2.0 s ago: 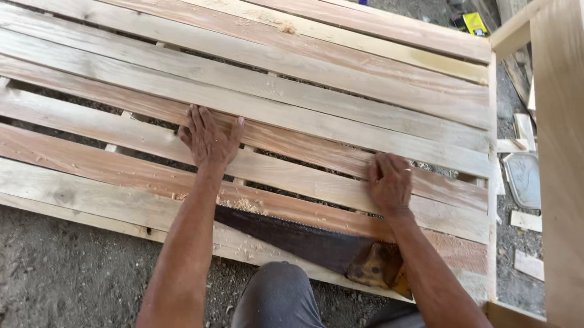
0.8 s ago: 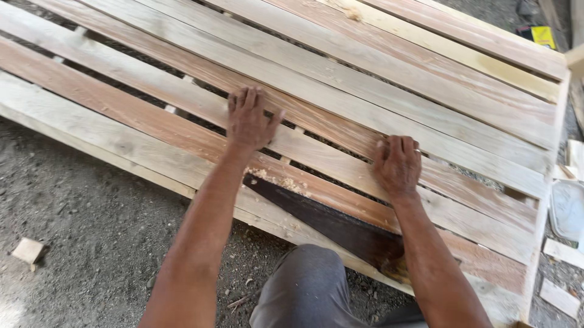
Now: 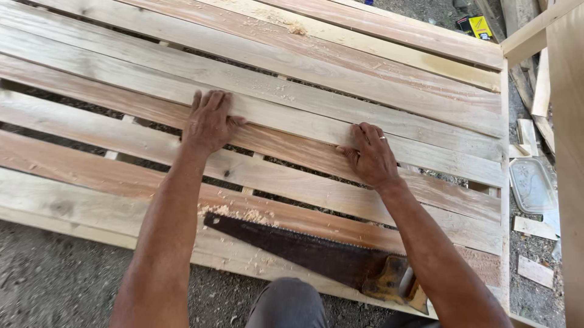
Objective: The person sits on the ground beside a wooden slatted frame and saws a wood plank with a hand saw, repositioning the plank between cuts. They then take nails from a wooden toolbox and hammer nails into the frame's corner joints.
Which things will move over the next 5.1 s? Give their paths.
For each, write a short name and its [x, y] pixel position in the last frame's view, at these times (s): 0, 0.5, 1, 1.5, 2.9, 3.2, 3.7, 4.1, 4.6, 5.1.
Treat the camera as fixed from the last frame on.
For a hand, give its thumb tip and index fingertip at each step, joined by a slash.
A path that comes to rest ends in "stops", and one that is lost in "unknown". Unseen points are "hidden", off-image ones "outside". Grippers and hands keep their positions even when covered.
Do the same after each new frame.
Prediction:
pale wooden plank: [260, 112] [275, 130] [264, 134] [263, 146] [275, 136] [265, 131] [261, 128] [247, 115] [264, 119] [264, 119]
left hand: [255, 121]/[232, 88] [250, 129]/[224, 95] [245, 112]/[214, 125] [238, 119]/[214, 132] [213, 97]/[209, 100] [221, 107]/[213, 99] [241, 110]/[218, 91] [238, 104]/[203, 82] [239, 117]/[205, 95] [305, 191]/[283, 151]
right hand: [337, 148]/[354, 126] [335, 158]/[353, 137] [304, 168]/[334, 140] [302, 177]/[334, 150] [298, 151]/[323, 129] [304, 149]/[332, 128] [308, 150]/[333, 122] [322, 121]/[344, 93] [320, 156]/[343, 124] [402, 185]/[442, 158]

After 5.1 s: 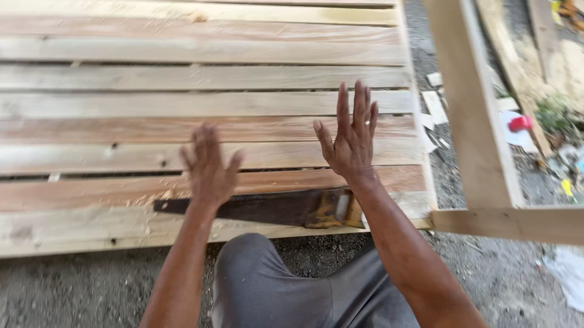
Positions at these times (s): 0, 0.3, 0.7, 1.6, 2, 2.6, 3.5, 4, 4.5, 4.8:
hand saw: [274, 208] [274, 208] [274, 208] [274, 208] [274, 208] [274, 208] [252, 204] [267, 196] [274, 198] [262, 200]
pale grayish wooden plank: [182, 77] [182, 77] [182, 77] [215, 87] [218, 90] [211, 80] stops
pale pinkish wooden plank: [182, 51] [182, 51] [182, 51] [218, 57] [221, 61] [211, 53] stops
left hand: [243, 158]/[214, 129] [237, 158]/[231, 159] [294, 149]/[266, 124] [311, 125]/[283, 96] [312, 122]/[284, 94] [306, 130]/[284, 104] [323, 234]/[317, 191] [533, 273]/[531, 265] [429, 322]/[458, 312] [370, 162]/[367, 148]
right hand: [317, 126]/[342, 93] [344, 140]/[347, 132] [358, 114]/[375, 103] [325, 66]/[353, 37] [326, 68]/[358, 42] [339, 148]/[373, 117] [345, 202]/[358, 185] [348, 187]/[352, 179] [347, 196]/[353, 186] [345, 199]/[350, 183]

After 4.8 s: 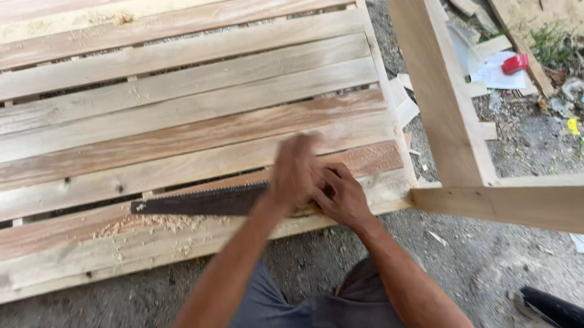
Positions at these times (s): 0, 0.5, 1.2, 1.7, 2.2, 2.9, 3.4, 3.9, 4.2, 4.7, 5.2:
hand saw: [237, 200] [257, 200] [235, 189] stops
left hand: [325, 149]/[322, 133] [345, 164]/[341, 136] unknown
right hand: [315, 188]/[319, 170] [347, 226]/[358, 193] unknown

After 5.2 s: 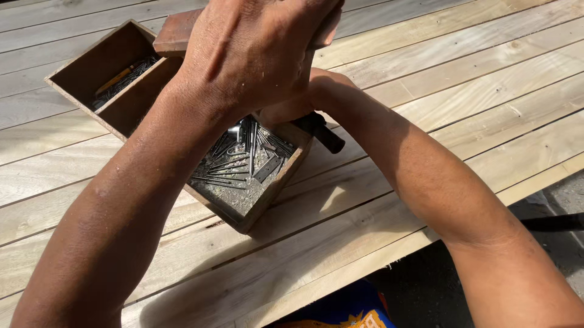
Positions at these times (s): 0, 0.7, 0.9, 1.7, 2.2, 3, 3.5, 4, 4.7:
hand saw: [412, 200] [412, 200] [412, 200] [412, 200] [412, 200] [412, 200] [412, 200] [412, 200] [399, 216]
claw hammer: [315, 126] [502, 239] [567, 281] outside [543, 260] [474, 247] [425, 193] [430, 178] [434, 192]
wooden toolbox with nails: [182, 123] [345, 192] [396, 214] [570, 324] [478, 226] [453, 209] [399, 175] [405, 163] [408, 162]
flat reddish-brown block: [196, 120] [291, 278] [339, 292] outside [459, 244] [428, 205] [378, 179] [386, 181] hidden
right hand: [266, 127]/[284, 122] [457, 250]/[453, 244] [511, 289]/[512, 288] outside [511, 268]/[517, 268] [462, 235]/[463, 234] [411, 196]/[415, 196] [422, 190]/[420, 184] [425, 193]/[427, 191]

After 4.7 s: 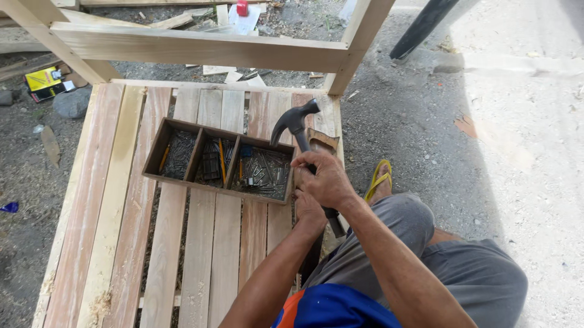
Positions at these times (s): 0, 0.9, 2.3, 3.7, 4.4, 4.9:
hand saw: [318, 232] [299, 224] [104, 248] stops
claw hammer: [308, 159] [287, 156] [243, 161] [267, 151] [280, 141] [277, 164]
wooden toolbox with nails: [219, 161] [219, 161] [219, 161] [217, 165] [211, 158] [193, 176]
flat reddish-brown block: hidden [264, 242] [124, 240] hidden [195, 149] [177, 206]
left hand: [326, 193]/[311, 174] [285, 193]/[279, 178] [185, 191]/[177, 174] [202, 168]/[190, 162] [254, 166]/[255, 163] [243, 202]/[236, 197]
right hand: [300, 170]/[296, 162] [281, 167]/[274, 129] [239, 169]/[230, 139] [266, 156]/[268, 149] [272, 144]/[278, 137] [265, 164]/[269, 166]

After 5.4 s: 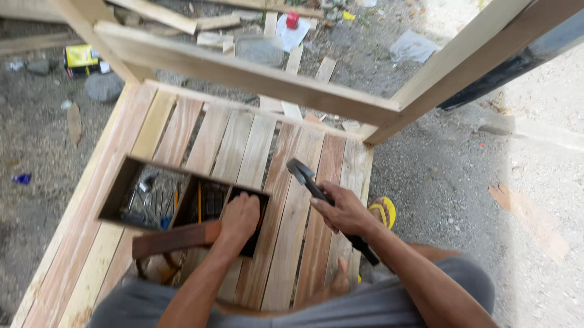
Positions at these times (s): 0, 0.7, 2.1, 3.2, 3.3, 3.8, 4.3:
claw hammer: [327, 202] [320, 217] [385, 187] [379, 182] [381, 182] stops
wooden toolbox with nails: [185, 206] [196, 213] stops
left hand: [254, 207]/[253, 211] [240, 216]/[243, 211] [353, 152]/[355, 148] [353, 157]/[356, 151] stops
right hand: [312, 201]/[318, 203] [306, 213]/[310, 214] [379, 182]/[379, 188] [376, 174]/[373, 182] [378, 178]/[376, 184] [377, 181]/[375, 188] [378, 180]/[377, 181]

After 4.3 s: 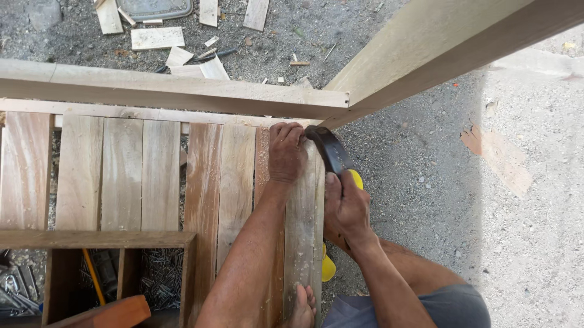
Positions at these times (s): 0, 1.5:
claw hammer: [339, 178] [327, 171]
left hand: [302, 137]/[303, 132] [300, 162]/[293, 145]

